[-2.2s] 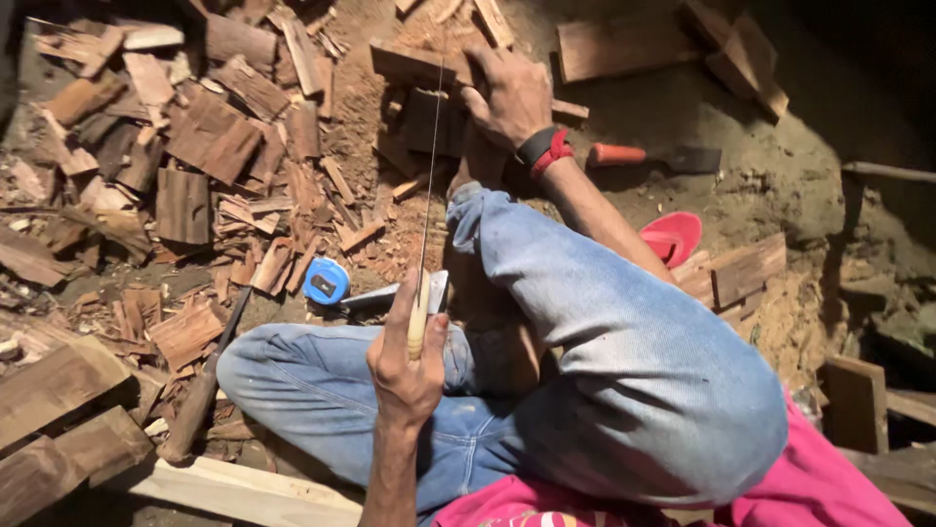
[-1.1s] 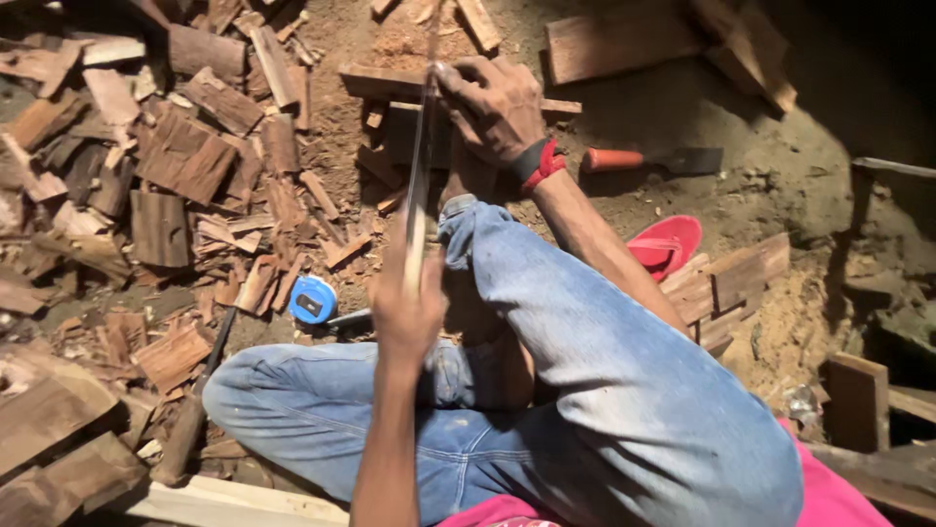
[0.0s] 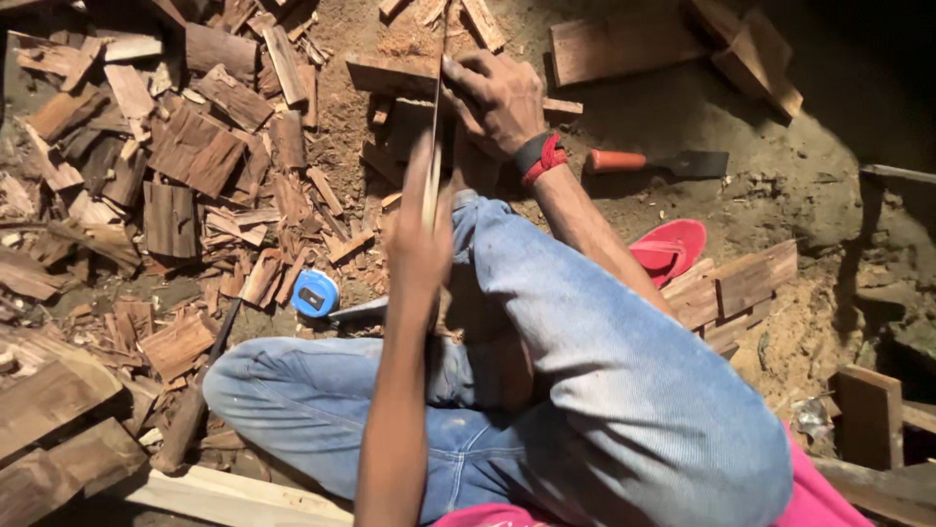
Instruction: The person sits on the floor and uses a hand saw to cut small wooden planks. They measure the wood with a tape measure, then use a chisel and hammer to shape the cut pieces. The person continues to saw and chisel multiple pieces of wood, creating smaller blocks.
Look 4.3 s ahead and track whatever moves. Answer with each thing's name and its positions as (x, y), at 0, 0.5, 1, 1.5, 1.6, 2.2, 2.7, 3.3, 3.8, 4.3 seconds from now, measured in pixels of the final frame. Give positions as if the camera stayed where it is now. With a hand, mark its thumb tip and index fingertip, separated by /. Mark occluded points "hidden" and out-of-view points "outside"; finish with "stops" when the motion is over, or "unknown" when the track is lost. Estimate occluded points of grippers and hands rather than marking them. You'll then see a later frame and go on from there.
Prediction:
hand saw with pale yellow handle: (437, 95) (440, 126) (435, 169) (429, 225) (446, 79) (441, 73) (440, 83) (284, 384) (230, 204) (250, 162)
blue tape measure: (314, 294) (314, 294) (314, 294) (314, 294) (314, 294) (314, 294) (314, 294) (314, 294) (314, 294) (307, 277)
small notched wooden plank: (439, 83) (442, 85) (441, 72) (443, 83) (444, 92) (442, 79) (441, 80) (437, 68) (437, 122) (421, 109)
left hand: (449, 190)/(421, 139) (452, 198)/(427, 148) (442, 295)/(421, 256) (445, 323)/(420, 286) (456, 171)/(427, 121) (449, 172)/(426, 120) (449, 183)/(423, 133) (326, 456)/(276, 441) (288, 329)/(264, 286) (331, 279)/(285, 270)
right hand: (450, 90)/(441, 60) (450, 86)/(445, 59) (456, 80)/(452, 56) (453, 89)/(450, 62) (450, 92)/(448, 64) (450, 83)/(450, 57) (452, 86)/(447, 55) (429, 74)/(444, 42) (420, 113)/(424, 51) (466, 124)/(429, 68)

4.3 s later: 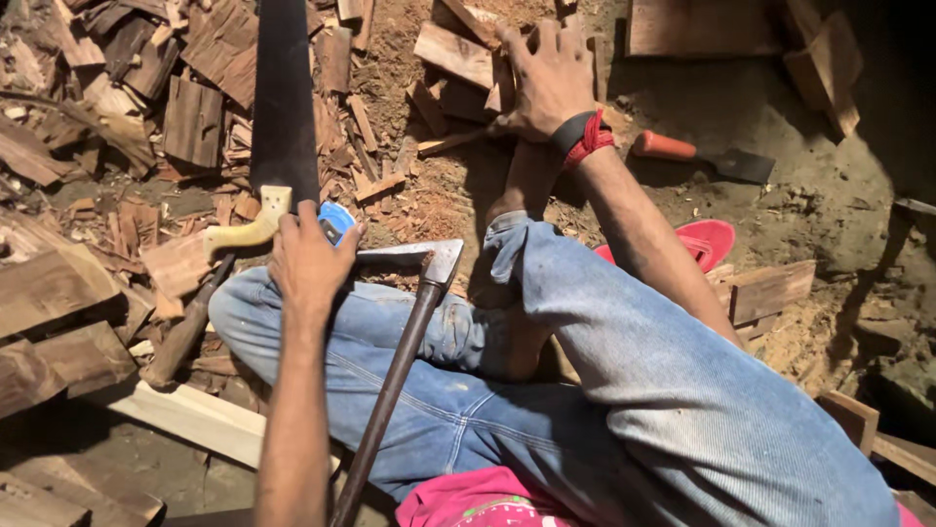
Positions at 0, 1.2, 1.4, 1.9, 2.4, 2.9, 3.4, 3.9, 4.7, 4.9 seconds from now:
blue tape measure: (336, 224) (442, 193) (443, 197) (441, 199) (429, 186) (404, 204) (395, 202) (391, 202) stops
small notched wooden plank: (483, 66) (481, 79) (481, 79) (481, 79) (481, 79) (496, 103) (497, 100) (572, 80) (550, 128) (539, 134)
thick rectangular wooden block: (461, 100) (461, 100) (461, 100) (461, 100) (461, 100) (461, 100) (461, 100) (461, 100) (497, 145) (483, 145)
left hand: (357, 231)/(311, 213) (463, 191)/(439, 163) (465, 193)/(435, 165) (463, 194)/(436, 170) (445, 181)/(381, 134) (418, 220)/(388, 184) (420, 233)/(398, 201) (491, 150)/(497, 74) (510, 187)/(449, 123) (500, 182)/(442, 143)
right hand: (526, 92)/(503, 22) (470, 59)/(477, 54) (471, 63)/(482, 57) (468, 69)/(478, 59) (525, 34)/(526, 8) (559, 113)/(563, 87) (581, 127)/(580, 94) (623, 139)/(630, 115) (615, 167)/(627, 132) (611, 179)/(612, 141)

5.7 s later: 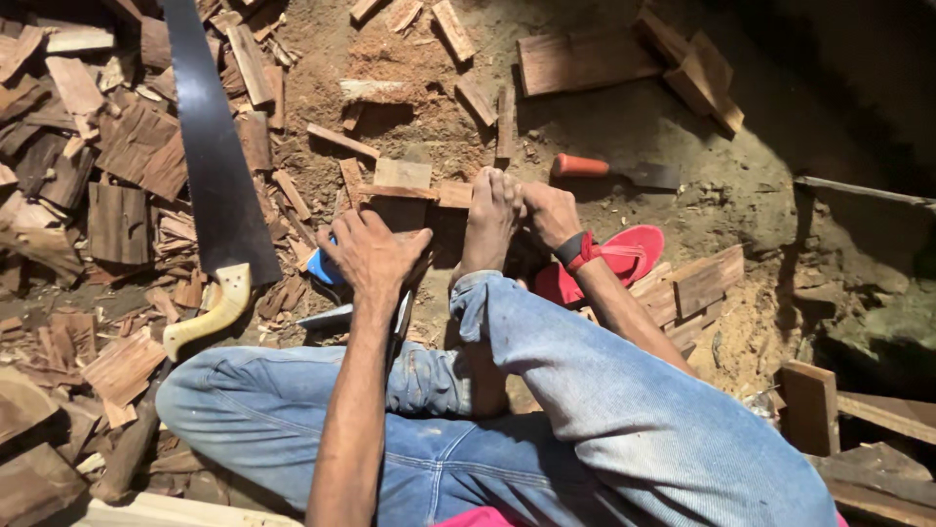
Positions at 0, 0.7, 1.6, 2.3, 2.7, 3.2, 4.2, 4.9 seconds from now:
adze hammer with long dark handle: (398, 315) (382, 312) (376, 305) (232, 316) (279, 308) (280, 354) (225, 410) (243, 366)
chisel with orange handle: (585, 167) (585, 167) (585, 118) (697, 21) (681, 48) (574, 84) (480, 38) (477, 109)
small notched wooden plank: (450, 195) (448, 189) (499, 203) stops
thick rectangular wooden block: (399, 198) (403, 220) stops
left hand: (426, 231)/(367, 220) (390, 362)/(368, 337) (391, 347)/(383, 343) (369, 299)/(337, 268) (378, 297)/(352, 279) (399, 326)/(371, 319) (362, 373)/(342, 385) (358, 321)/(368, 349)
right hand: (523, 203)/(513, 192) (532, 211)/(518, 193) (580, 140)/(578, 108) (592, 51)/(611, 0) (582, 73)/(587, 40) (512, 107)/(510, 79) (416, 62)/(434, 67) (412, 131)/(432, 126)

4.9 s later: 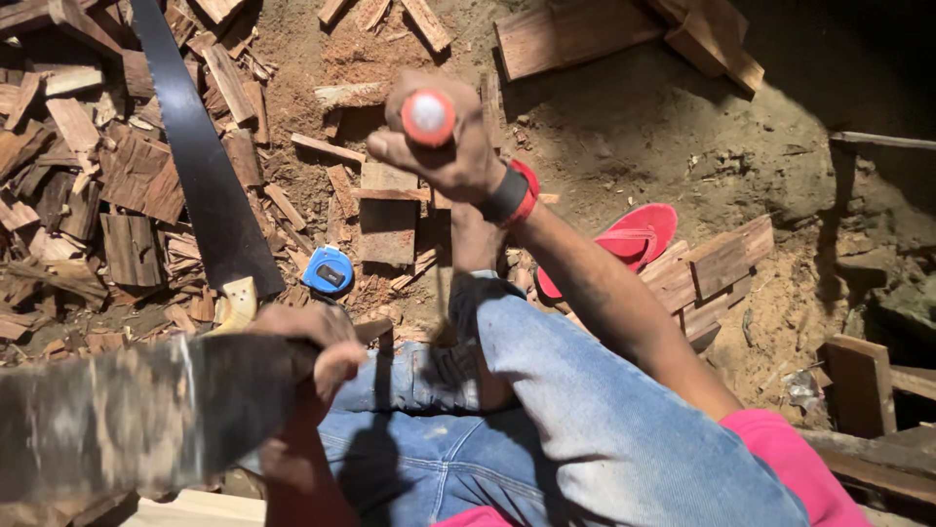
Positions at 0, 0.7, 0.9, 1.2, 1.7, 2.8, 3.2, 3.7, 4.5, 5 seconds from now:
adze hammer with long dark handle: (190, 403) (300, 110) (221, 125) (296, 107) (355, 164) (271, 449) (407, 189) (255, 302) (151, 272) (66, 217)
chisel with orange handle: (427, 117) (452, 154) (437, 155) (435, 157) hidden (421, 177) (344, 165) (244, 149) (238, 162) (272, 138)
left hand: (317, 345)/(339, 367) (331, 260)/(308, 264) (315, 244)/(295, 201) (334, 250)/(301, 252) (359, 269)/(344, 233) (394, 315)/(354, 312) (346, 285)/(332, 267) (318, 370)/(302, 375) (254, 337)/(230, 341) (195, 277)/(166, 290)
right hand: (377, 142)/(399, 133) (410, 171)/(423, 155) (403, 180)/(414, 165) (405, 173)/(409, 153) (390, 171)/(396, 134) (372, 192)/(394, 178) (417, 189)/(422, 173) (225, 189)/(209, 137) (241, 196)/(222, 151) (272, 164)/(255, 136)

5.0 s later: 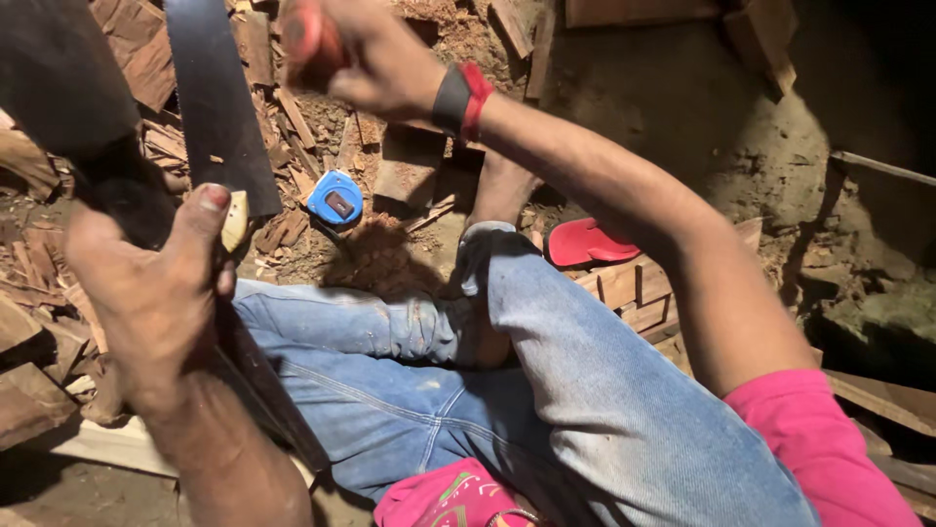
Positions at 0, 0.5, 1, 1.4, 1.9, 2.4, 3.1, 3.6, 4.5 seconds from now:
adze hammer with long dark handle: (66, 81) (56, 75) (196, 124) (104, 243) (165, 240) (64, 275) (89, 297) (82, 295) (351, 200)
chisel with orange handle: (309, 40) (295, 23) (280, 29) (477, 157) (469, 115) (489, 105) outside (525, 33) (525, 111)
small notched wooden plank: (472, 149) (472, 149) (472, 149) (472, 149) (463, 126) (478, 148) (490, 145) stops
left hand: (216, 187)/(180, 196) (203, 164)/(178, 194) (278, 241)/(250, 237) (326, 280)/(301, 303) (327, 220)/(308, 248) (282, 217)/(260, 245) (260, 220)/(260, 255) (287, 264)/(237, 257) (407, 167)/(393, 140)
right hand: (303, 72)/(290, 33) (266, 66)/(263, 19) (296, 90)/(265, 34) (472, 189)/(474, 159) (473, 144)/(473, 77) (475, 138)/(478, 121) outside (459, 56)/(495, 45) (471, 119)/(493, 116)

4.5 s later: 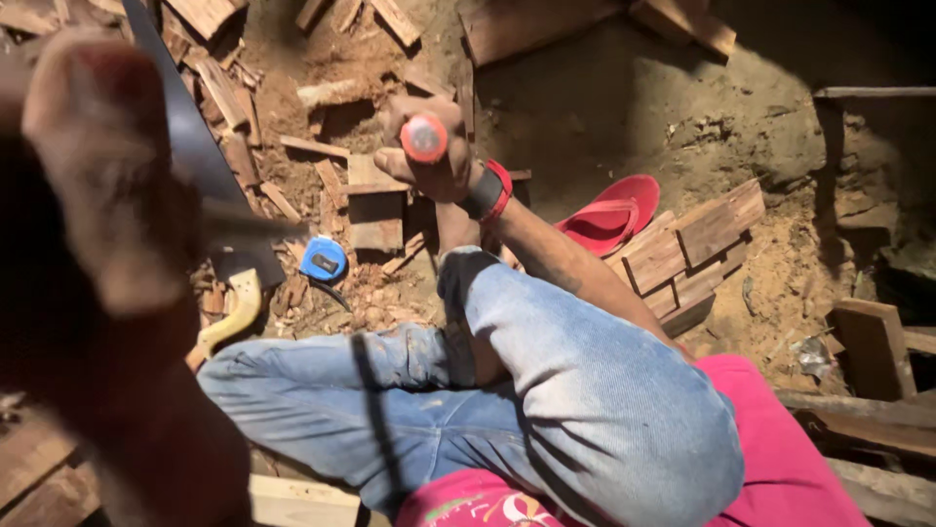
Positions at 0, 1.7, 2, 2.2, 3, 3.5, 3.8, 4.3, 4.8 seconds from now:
adze hammer with long dark handle: (241, 227) (310, 164) (64, 303) (133, 378) (129, 373) (86, 409) (105, 416) (87, 350) (111, 355)
chisel with orange handle: (424, 139) hidden hidden (437, 133) (461, 35) (500, 173) (500, 176) (516, 27) (386, 88)
small notched wooden plank: (407, 186) (407, 186) (407, 186) (382, 185) (378, 82) (416, 169) stops
left hand: (274, 193)/(269, 179) (308, 264)/(297, 259) (253, 291)/(212, 288) (272, 279)/(274, 301) (251, 273)/(252, 298) (233, 290)/(251, 317) (239, 296)/(268, 329) (230, 284)/(198, 280) (247, 274)/(227, 284)
right hand: (380, 157)/(400, 151) (344, 124)/(351, 113) unknown

